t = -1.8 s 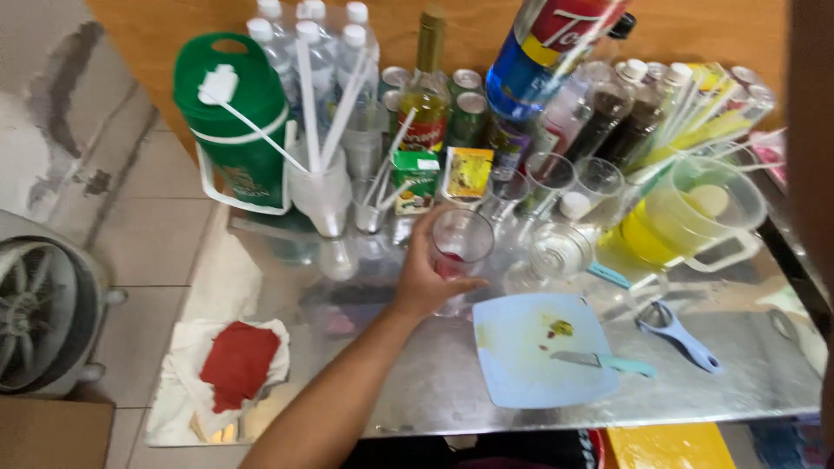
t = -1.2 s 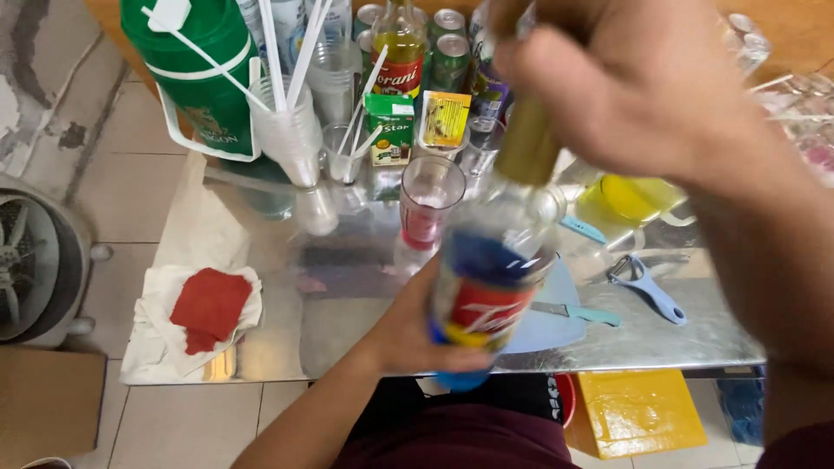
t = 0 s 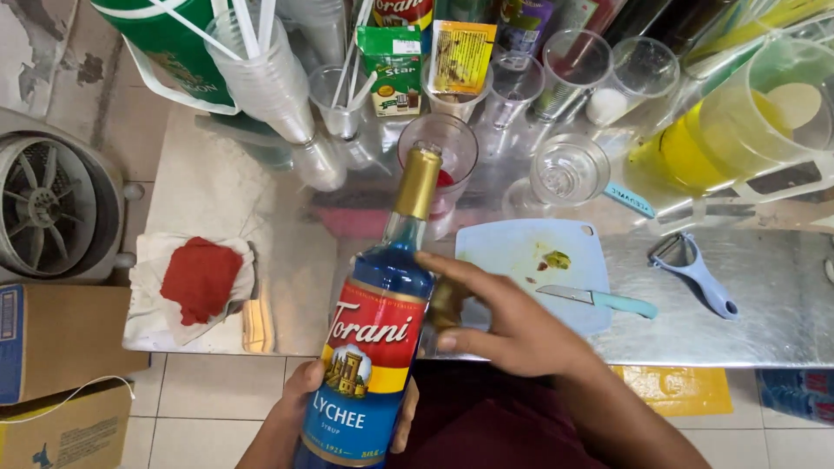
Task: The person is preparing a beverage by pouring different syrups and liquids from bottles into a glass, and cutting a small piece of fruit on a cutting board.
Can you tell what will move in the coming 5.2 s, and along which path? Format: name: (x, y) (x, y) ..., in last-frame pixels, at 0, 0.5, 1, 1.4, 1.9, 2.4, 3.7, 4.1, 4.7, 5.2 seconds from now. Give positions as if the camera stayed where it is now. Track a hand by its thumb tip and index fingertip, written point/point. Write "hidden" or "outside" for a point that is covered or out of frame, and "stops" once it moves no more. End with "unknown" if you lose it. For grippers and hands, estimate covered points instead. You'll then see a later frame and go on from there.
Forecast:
blue Torani lychee syrup bottle: (374, 328) (373, 325) (370, 319) (404, 321) (460, 317) (472, 307) hidden outside outside outside
gold bottle cap: (446, 304) (440, 311) (432, 313) (511, 238) (607, 221) (689, 295) hidden hidden hidden hidden
left hand: (328, 364)/(411, 371) (320, 348)/(411, 364) (328, 349)/(409, 354) (384, 391)/(416, 323) (455, 406)/(463, 304) (444, 388)/(444, 269) (470, 205)/(398, 107) (457, 208)/(413, 100) (456, 210)/(421, 107) (465, 225)/(440, 117)
right hand: (436, 342)/(419, 258) (423, 347)/(425, 245) (420, 339)/(419, 249) (493, 262)/(524, 227) (596, 259)/(603, 203) (676, 307)/(638, 255) unknown

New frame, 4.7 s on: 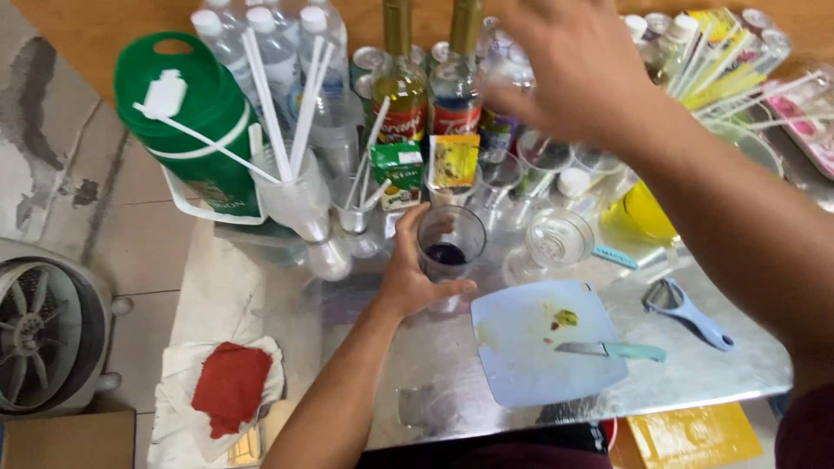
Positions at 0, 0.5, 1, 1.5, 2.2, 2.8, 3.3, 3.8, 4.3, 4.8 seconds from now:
clear cocktail shaker cup: (450, 244) (450, 244) (459, 260) (452, 262) (446, 250) (442, 249) (455, 257) (456, 261) (513, 282) (550, 251)
clear cocktail shaker lid: (559, 238) (559, 238) (489, 206) (474, 224) (469, 225) (460, 221) (462, 230) (463, 228) (586, 215) (630, 222)
left hand: (470, 286)/(427, 204) (477, 298)/(442, 209) (482, 299)/(446, 217) (483, 297)/(451, 221) (478, 273)/(444, 206) (480, 273)/(442, 206) (477, 288)/(446, 209) (483, 295)/(425, 203) (481, 314)/(426, 227) (493, 245)/(480, 159)

